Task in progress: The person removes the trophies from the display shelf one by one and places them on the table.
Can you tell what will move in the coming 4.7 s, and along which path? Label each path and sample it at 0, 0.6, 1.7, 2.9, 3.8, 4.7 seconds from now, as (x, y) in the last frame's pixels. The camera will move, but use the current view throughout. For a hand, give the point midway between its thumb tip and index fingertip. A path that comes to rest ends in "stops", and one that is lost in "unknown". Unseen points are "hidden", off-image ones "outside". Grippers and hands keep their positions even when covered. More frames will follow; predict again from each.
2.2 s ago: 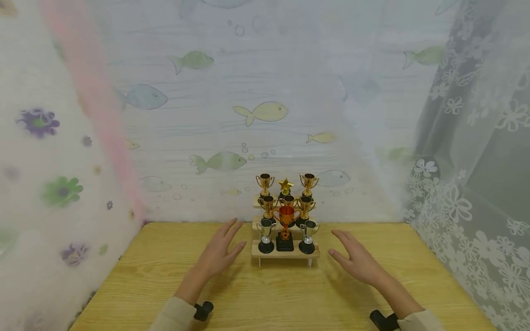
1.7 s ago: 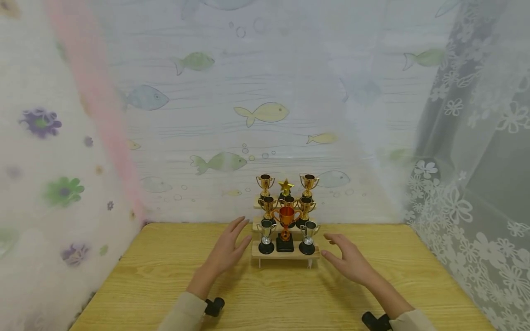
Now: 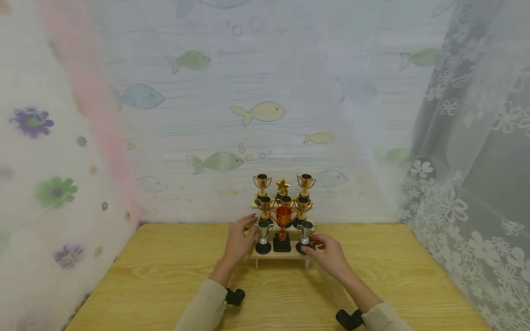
small silver trophy: (305, 238) (305, 238) (305, 238) (316, 239) (330, 239) (343, 239)
right hand: (301, 243) (299, 244) (300, 245) (310, 245) (323, 245) (337, 245)

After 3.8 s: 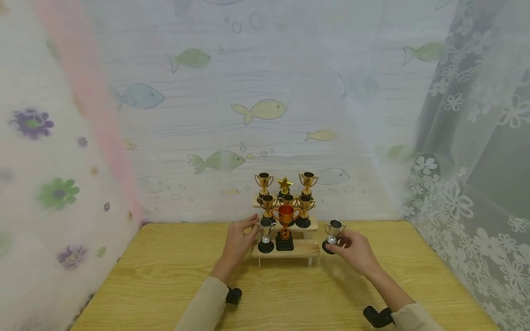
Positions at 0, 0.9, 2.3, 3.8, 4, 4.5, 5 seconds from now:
small silver trophy: (333, 237) (346, 238) (360, 239) stops
right hand: (326, 244) (340, 243) (356, 242) (363, 249) (364, 251) (350, 251) (327, 249)

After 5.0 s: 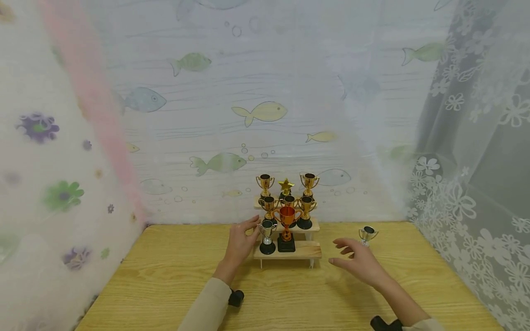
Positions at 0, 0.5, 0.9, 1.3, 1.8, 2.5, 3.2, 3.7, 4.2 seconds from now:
right hand: (329, 250) (306, 247) (295, 246) (288, 245) (283, 243) (281, 240) (281, 240) (282, 241) (283, 244)

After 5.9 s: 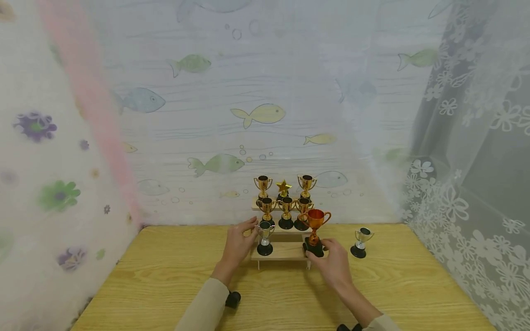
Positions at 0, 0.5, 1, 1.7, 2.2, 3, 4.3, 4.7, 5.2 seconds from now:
red-bronze trophy with square base: (315, 234) (322, 231) (329, 225) (331, 222) (330, 222) (333, 223) stops
right hand: (310, 247) (318, 244) (324, 238) (325, 233) (324, 234) (326, 235) (327, 248) (328, 244) (321, 245)

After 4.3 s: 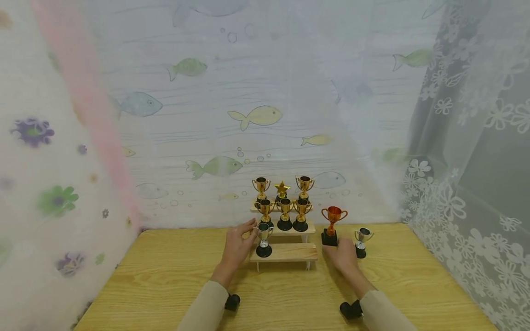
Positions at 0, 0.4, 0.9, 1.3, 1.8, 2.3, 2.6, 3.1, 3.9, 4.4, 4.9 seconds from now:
right hand: (327, 249) (327, 245) (320, 246) (311, 249) (294, 252) (279, 251) (272, 249) (263, 246) (258, 246) (258, 246) (263, 245)

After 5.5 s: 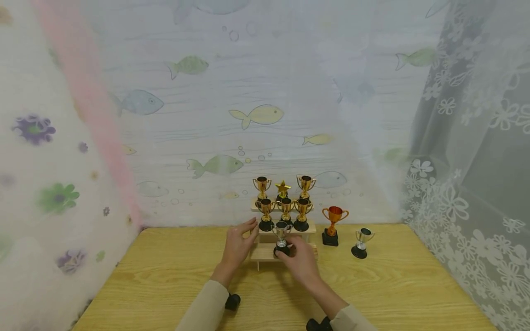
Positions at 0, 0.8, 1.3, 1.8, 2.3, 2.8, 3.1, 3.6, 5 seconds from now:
small silver trophy: (282, 239) (300, 241) (311, 241) (321, 243) (330, 239) stops
right hand: (276, 246) (293, 249) (304, 250) (315, 249) (324, 246) (326, 248) (326, 249) (326, 249) (333, 254)

